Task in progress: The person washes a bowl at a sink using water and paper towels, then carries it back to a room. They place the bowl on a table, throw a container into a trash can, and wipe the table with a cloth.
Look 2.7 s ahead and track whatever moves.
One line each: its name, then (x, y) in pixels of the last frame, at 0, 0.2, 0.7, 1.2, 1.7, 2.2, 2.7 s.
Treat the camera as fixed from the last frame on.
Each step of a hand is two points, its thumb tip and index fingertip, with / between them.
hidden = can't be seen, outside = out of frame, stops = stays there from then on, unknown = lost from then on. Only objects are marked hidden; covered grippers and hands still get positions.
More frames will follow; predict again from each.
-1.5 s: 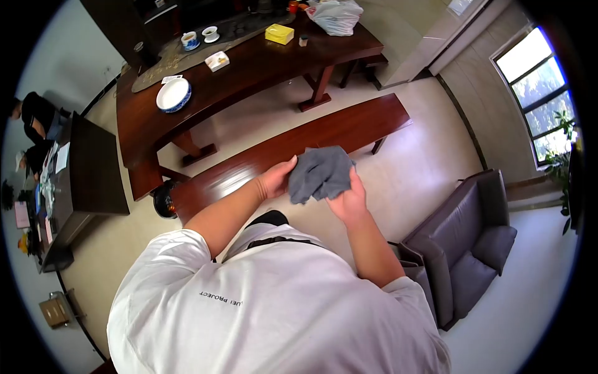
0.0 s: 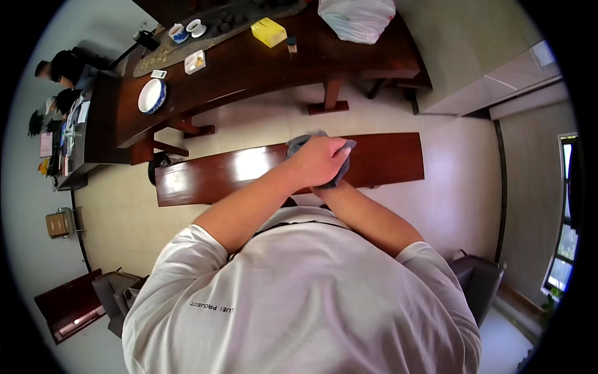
gray cloth: (313, 152) (295, 145) (330, 117) (390, 83) (377, 59) (375, 61) (375, 64)
left hand: (345, 150)/(343, 160) (335, 170)/(342, 159) (232, 168)/(234, 163) (219, 179)/(219, 178) (268, 75)/(263, 67) (301, 40)/(296, 33) (312, 12)/(303, 4)
right hand: (298, 150)/(293, 135) (275, 154)/(267, 139) (315, 110)/(312, 109) (379, 88)/(387, 82) (369, 49)/(382, 51) (375, 54)/(382, 55) (370, 57)/(379, 58)

